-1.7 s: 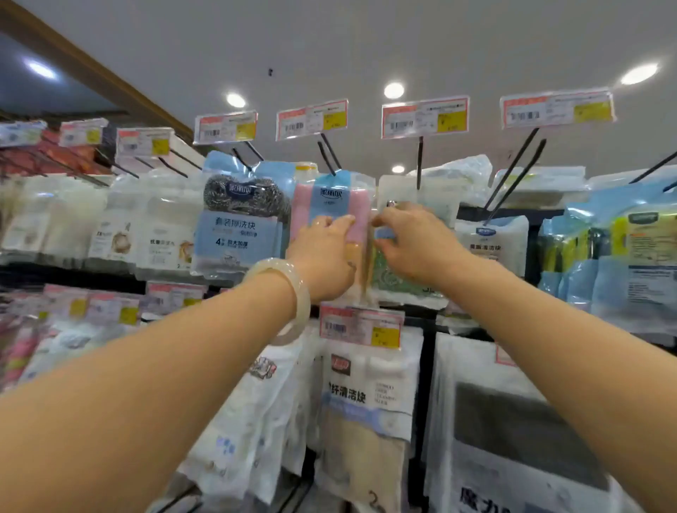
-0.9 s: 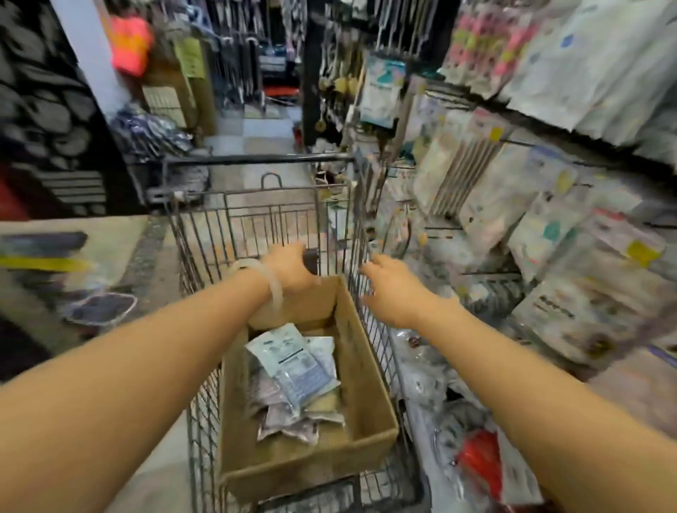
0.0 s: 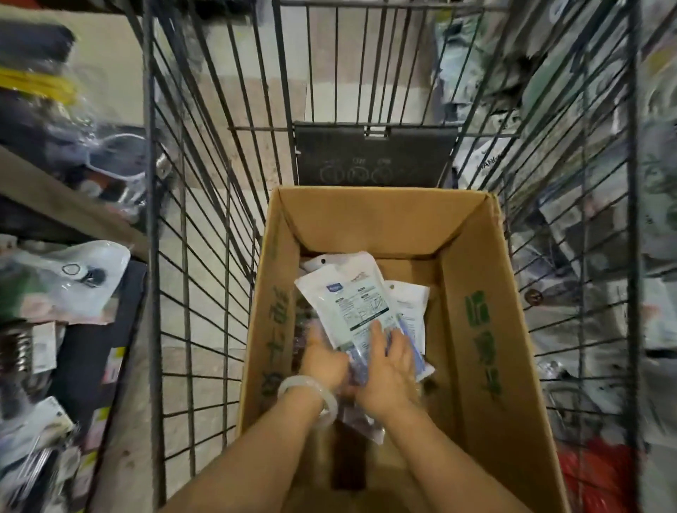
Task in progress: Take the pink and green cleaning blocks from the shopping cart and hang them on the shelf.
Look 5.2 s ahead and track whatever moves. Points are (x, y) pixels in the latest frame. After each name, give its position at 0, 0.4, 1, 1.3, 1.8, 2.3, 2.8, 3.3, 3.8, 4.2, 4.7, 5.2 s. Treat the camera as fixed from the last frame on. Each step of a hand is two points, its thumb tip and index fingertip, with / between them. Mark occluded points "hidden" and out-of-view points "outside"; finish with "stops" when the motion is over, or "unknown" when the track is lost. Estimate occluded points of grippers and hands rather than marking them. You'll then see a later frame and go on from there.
pink cleaning block pack with green stripe: (310, 317) (322, 317) (324, 319) (325, 319) (345, 334) (348, 331) (407, 339) (371, 339) (376, 329) (418, 290) outside hidden
pink cleaning block pack with gold stripe: (358, 315) (413, 302) (395, 335) (396, 332) (421, 330) (422, 332) (351, 334) hidden hidden hidden hidden hidden
left hand: (351, 353)/(345, 328) (342, 353)/(336, 342) (337, 371)/(321, 342) (351, 360)/(324, 340) (343, 380)/(342, 351) (344, 338)/(312, 359) (404, 339)/(372, 335) (383, 351)/(362, 338) (385, 326)/(361, 321) (458, 308)/(402, 270) unknown
right hand: (338, 375)/(377, 317) (420, 347)/(437, 316) (403, 363)/(427, 335) (395, 364)/(431, 330) (374, 341)/(376, 329) (354, 345)/(374, 319) (442, 362)/(443, 355) (393, 351)/(410, 340) (396, 339)/(407, 321) (460, 315)/(476, 292) outside unknown

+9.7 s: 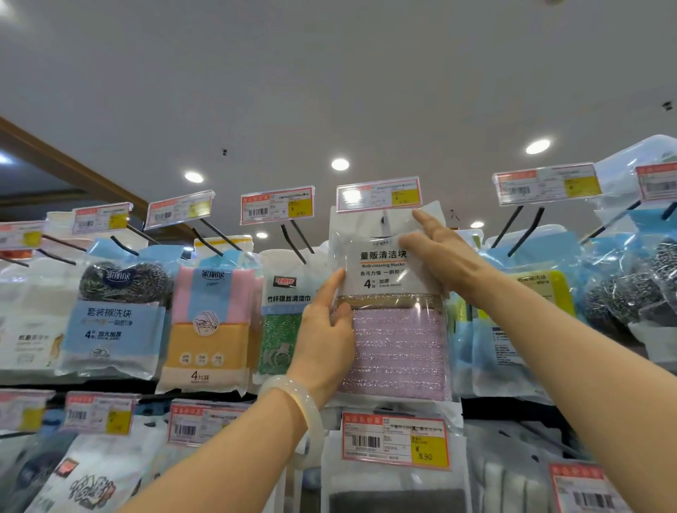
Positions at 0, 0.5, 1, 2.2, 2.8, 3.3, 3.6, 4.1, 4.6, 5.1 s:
pink cleaning block pack with gold stripe: (391, 309) (390, 324) (393, 338) hidden hidden hidden hidden hidden hidden hidden
left hand: (347, 302)/(352, 264) (351, 313)/(350, 285) (355, 367)/(351, 339) unknown
right hand: (396, 233)/(411, 205) (383, 274)/(418, 233) (400, 355)/(404, 338) unknown

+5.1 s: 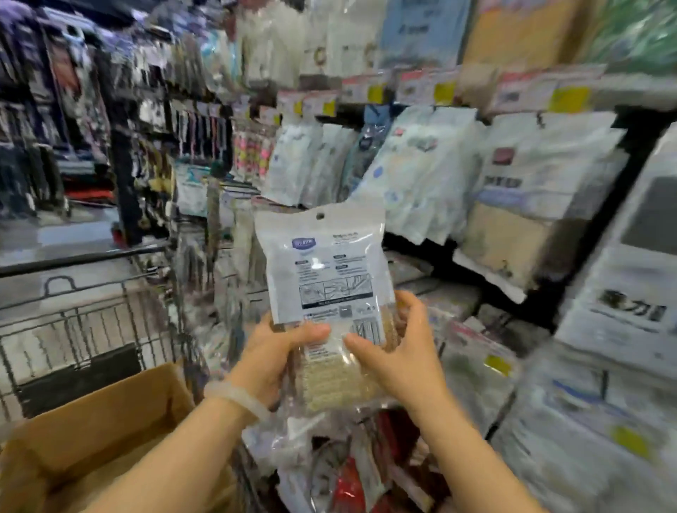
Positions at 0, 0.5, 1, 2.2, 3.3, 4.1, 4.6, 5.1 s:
green cleaning block pack: (331, 305) outside outside (638, 154) (564, 130) (539, 125) (636, 120) outside
left hand: (330, 336)/(324, 318) outside outside outside/(636, 106) (602, 127)/(566, 94) (560, 127)/(540, 93) outside/(644, 60) outside
right hand: (342, 337)/(390, 286) outside outside outside outside outside outside outside

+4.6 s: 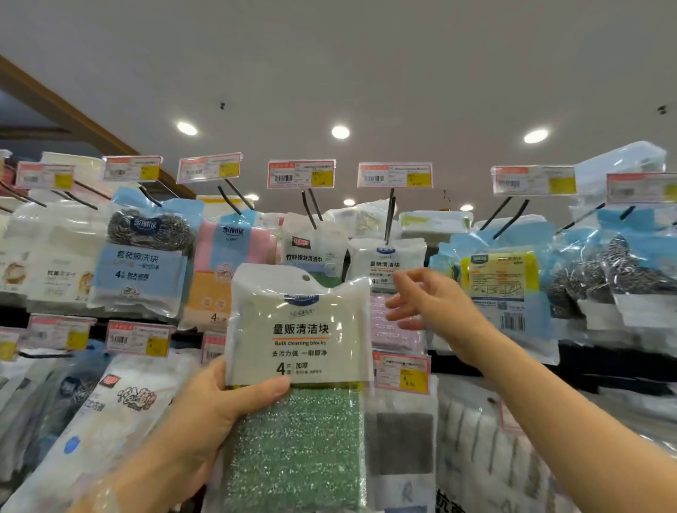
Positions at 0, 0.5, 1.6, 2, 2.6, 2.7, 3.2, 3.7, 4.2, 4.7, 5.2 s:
green cleaning cloth pack: (311, 254) (311, 254) (311, 254) (311, 254) (311, 254) (311, 254) (311, 254) (308, 271) stops
green cleaning block pack: (299, 386) (399, 339) (388, 288) (396, 289) (383, 295) (383, 295) (384, 293) (381, 294) (388, 289) (388, 287) (379, 287)
left hand: (293, 408)/(285, 358) (385, 331)/(369, 306) (372, 257)/(355, 230) (386, 293)/(363, 243) (361, 320)/(358, 269) (366, 341)/(357, 275) (371, 352)/(350, 304) (304, 296)/(285, 268) (293, 290)/(278, 283) (283, 291)/(274, 284) (214, 283)/(193, 278)
right hand: (385, 276)/(391, 275) (432, 302)/(430, 239) (406, 247)/(417, 213) (402, 306)/(412, 236) (390, 315)/(407, 264) (391, 316)/(409, 266) (395, 340)/(419, 275) (384, 324)/(422, 295) (402, 334)/(416, 312) (397, 337)/(415, 315) (383, 300)/(416, 262)

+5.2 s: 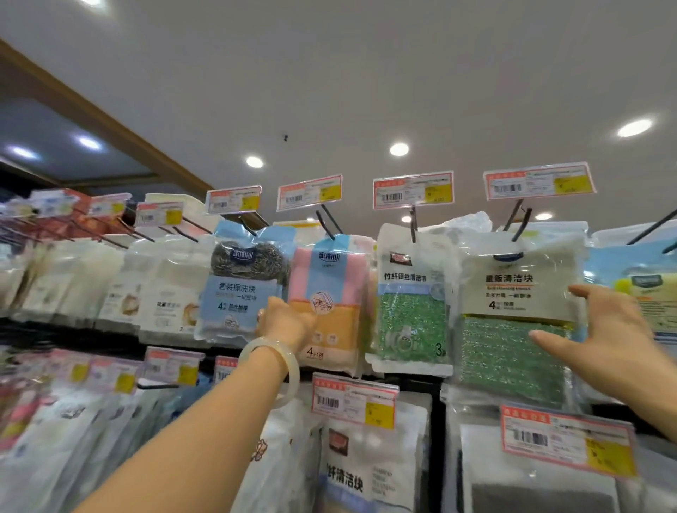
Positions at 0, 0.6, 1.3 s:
left hand: (312, 314)/(289, 309) (383, 295)/(367, 277) (390, 334)/(383, 317)
right hand: (523, 337)/(561, 288) (527, 337)/(569, 282) (490, 348)/(487, 338)

